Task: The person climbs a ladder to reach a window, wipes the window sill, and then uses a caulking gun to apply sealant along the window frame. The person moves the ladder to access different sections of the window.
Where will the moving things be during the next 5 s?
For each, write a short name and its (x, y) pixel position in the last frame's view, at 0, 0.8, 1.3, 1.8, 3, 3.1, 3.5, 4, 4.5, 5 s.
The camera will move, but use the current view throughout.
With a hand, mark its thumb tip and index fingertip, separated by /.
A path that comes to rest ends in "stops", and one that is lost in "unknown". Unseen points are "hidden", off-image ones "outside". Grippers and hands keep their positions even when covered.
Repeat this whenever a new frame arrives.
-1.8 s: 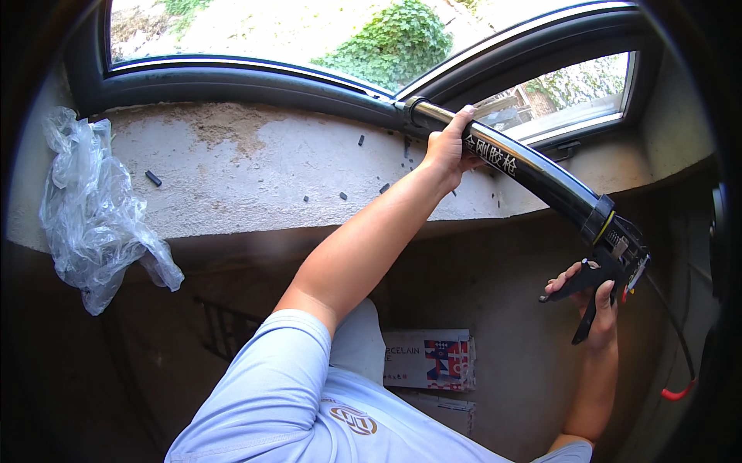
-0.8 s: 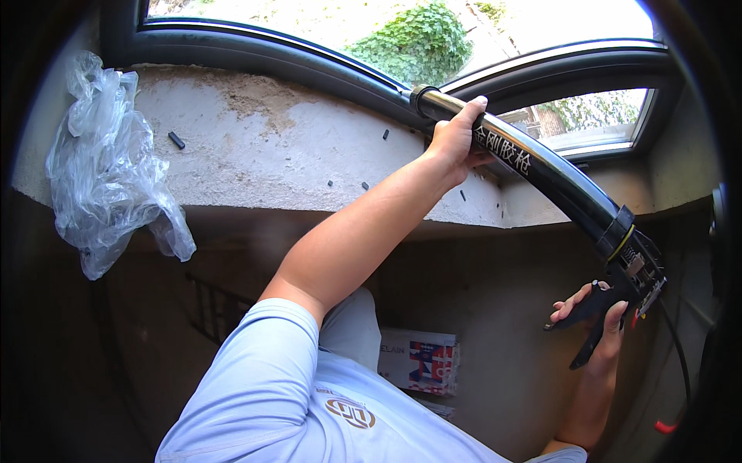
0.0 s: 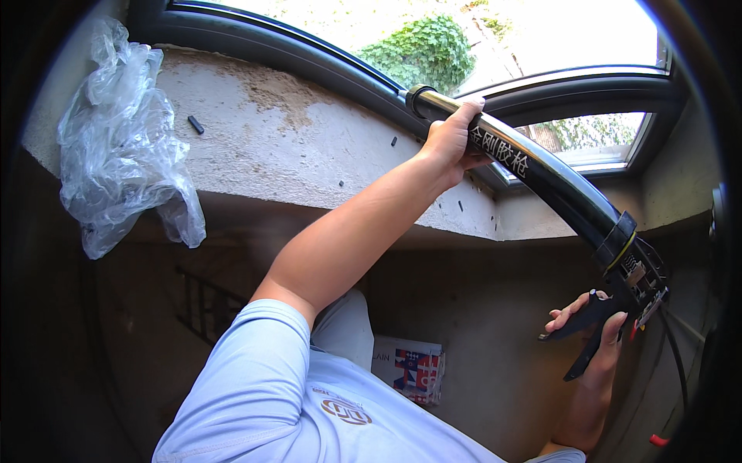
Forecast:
black caulking gun: (568, 194) (431, 300) (423, 286) (459, 287) (617, 217) (619, 215) (623, 211) (625, 208) stops
left hand: (479, 103)/(482, 120) (424, 232)/(408, 227) (463, 299)/(454, 277) (493, 299)/(494, 263) (643, 167)/(631, 159) (645, 166)/(633, 156) (650, 158)/(636, 147) (653, 153)/(639, 142) (652, 151)/(640, 142) (646, 149)/(634, 142)
right hand: (625, 318)/(582, 300) (500, 396)/(455, 366) (442, 376)/(428, 356) (460, 359)/(446, 340) (595, 266)/(587, 245) (598, 264)/(589, 242) (604, 261)/(595, 240) (608, 257)/(596, 232) (613, 254)/(604, 237) (614, 254)/(597, 243)

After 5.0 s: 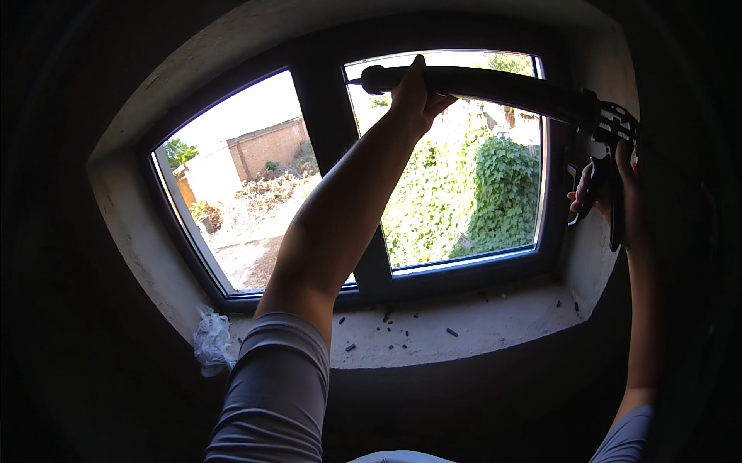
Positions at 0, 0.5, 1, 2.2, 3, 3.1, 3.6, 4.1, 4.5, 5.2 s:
black caulking gun: (519, 91) (522, 134) (517, 203) (511, 288) (502, 260) (484, 239) (466, 216) (526, 210) (557, 215) (590, 221)
left hand: (418, 58)/(435, 71) (426, 107)/(446, 115) (440, 173)/(452, 182) (445, 262)/(452, 264) (431, 253)/(448, 258) (414, 247)/(435, 246) (411, 242)/(437, 234) (459, 234)/(483, 229) (494, 232)/(513, 228) (530, 227)/(546, 227)
right hand: (622, 139)/(586, 183) (626, 178)/(601, 225) (613, 246)/(595, 282) (578, 327)/(572, 331) (575, 289)/(559, 280) (566, 245)/(554, 230) (543, 160)/(538, 176) (614, 182)/(601, 166) (640, 204)/(614, 169) (652, 224)/(649, 200)

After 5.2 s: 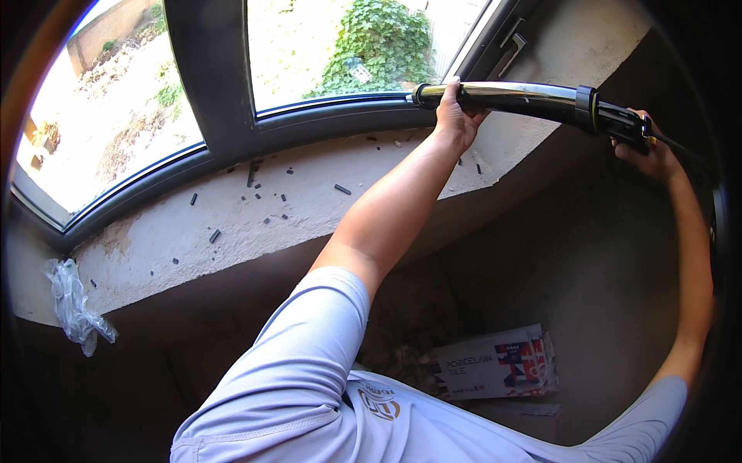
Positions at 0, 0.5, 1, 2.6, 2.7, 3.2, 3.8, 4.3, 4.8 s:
black caulking gun: (539, 102) (532, 137) (505, 154) (397, 8) outside outside outside (416, 10) (472, 28)
left hand: (452, 78)/(467, 84) (463, 90)/(466, 103) (473, 104)/(467, 119) outside outside outside outside outside outside
right hand: (615, 147)/(621, 128) (629, 216)/(599, 206) (569, 257)/(548, 242) (481, 158)/(518, 112) (483, 148)/(518, 101) (503, 127)/(536, 87) (464, 142)/(506, 116) (461, 153)/(508, 141) (493, 155)/(526, 157)

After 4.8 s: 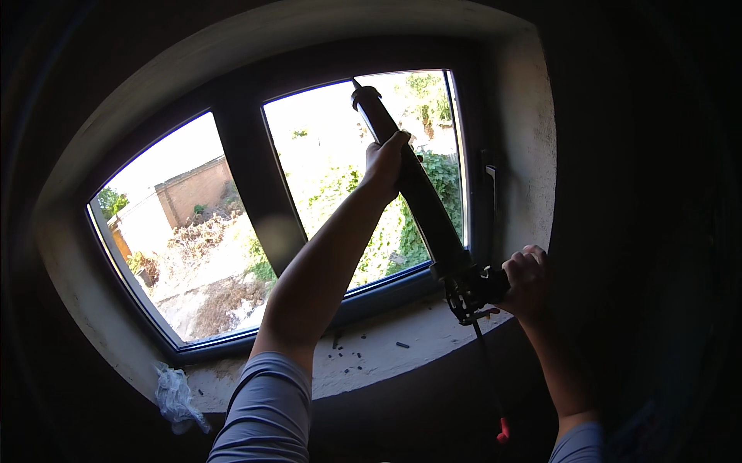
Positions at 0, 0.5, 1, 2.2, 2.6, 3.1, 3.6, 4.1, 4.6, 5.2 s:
black caulking gun: (424, 206) (471, 194) (494, 187) (455, 188) (443, 181) (384, 149) (355, 108) (345, 101) (350, 117) (367, 193)
left hand: (407, 133)/(407, 143) (453, 125)/(452, 136) (479, 121)/(471, 129) (472, 118)/(468, 125) (419, 128)/(427, 128) (375, 243)/(370, 222) (333, 173)/(339, 168) (318, 158)/(328, 167) (320, 175)/(324, 194) (339, 261)/(334, 269)
right hand: (476, 286)/(509, 272) (511, 270)/(541, 264) (530, 256)/(556, 255) (489, 184)/(490, 170) (430, 158)/(428, 163) (376, 120)/(379, 129) (395, 70)/(390, 79) (396, 65)/(388, 73) (401, 84)/(394, 92) (426, 146)/(419, 154)

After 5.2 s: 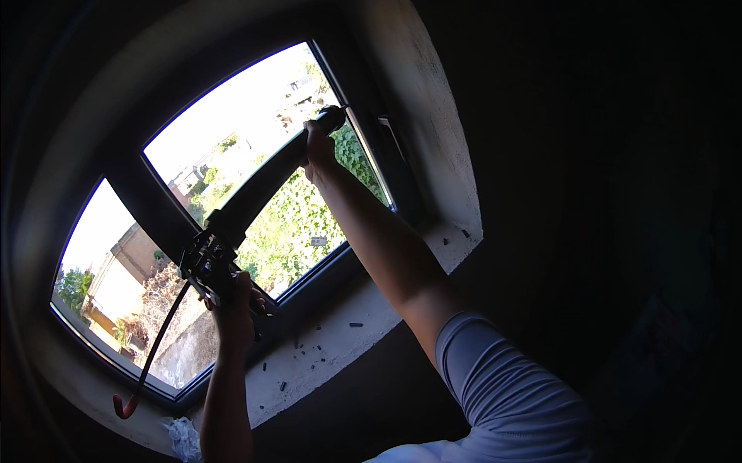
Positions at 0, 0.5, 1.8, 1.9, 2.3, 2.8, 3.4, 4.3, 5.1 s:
black caulking gun: (255, 194) (301, 247) (327, 284) (325, 283) (323, 252) (381, 251) (400, 233) (427, 162) (429, 156)
left hand: (243, 272)/(246, 281) (295, 321)/(290, 325) (319, 347)/(311, 339) (314, 347)/(315, 344) (292, 314)/(296, 311) (379, 302)/(364, 255) (397, 227)/(412, 231) (404, 166)/(424, 171) (408, 165)/(423, 170)
right hand: (308, 122)/(305, 133) (337, 174)/(331, 185) (368, 229)/(364, 235) (369, 223)/(361, 227) (375, 209)/(362, 224) (362, 295)/(382, 247) (429, 273)/(435, 228) (448, 172)/(456, 207) (452, 162)/(464, 187)

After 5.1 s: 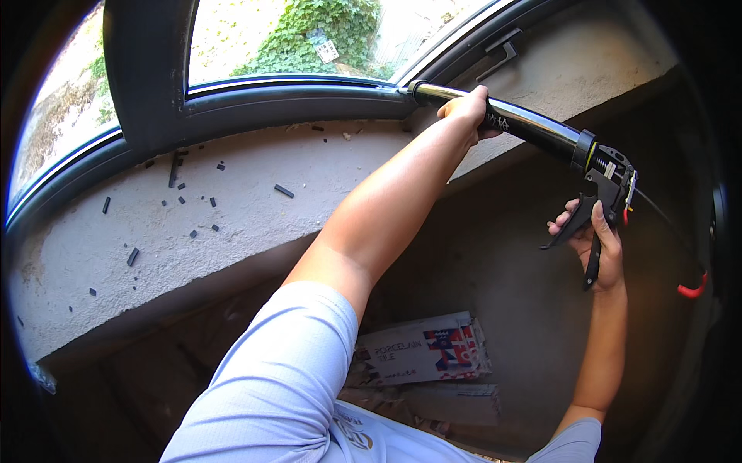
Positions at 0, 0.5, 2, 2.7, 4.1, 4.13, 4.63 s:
black caulking gun: (545, 133) (548, 132) (534, 129) (436, 272) (127, 376) (120, 378) (118, 393)
left hand: (483, 90)/(482, 103) (480, 88)/(478, 101) (453, 77)/(448, 93) (409, 237)/(391, 241) (80, 408)/(81, 401) (76, 407)/(77, 400) unknown
right hand: (603, 202)/(574, 205) (606, 202)/(577, 212) (608, 213)/(576, 226) (561, 334)/(508, 324) outside/(277, 459) outside/(267, 460) outside

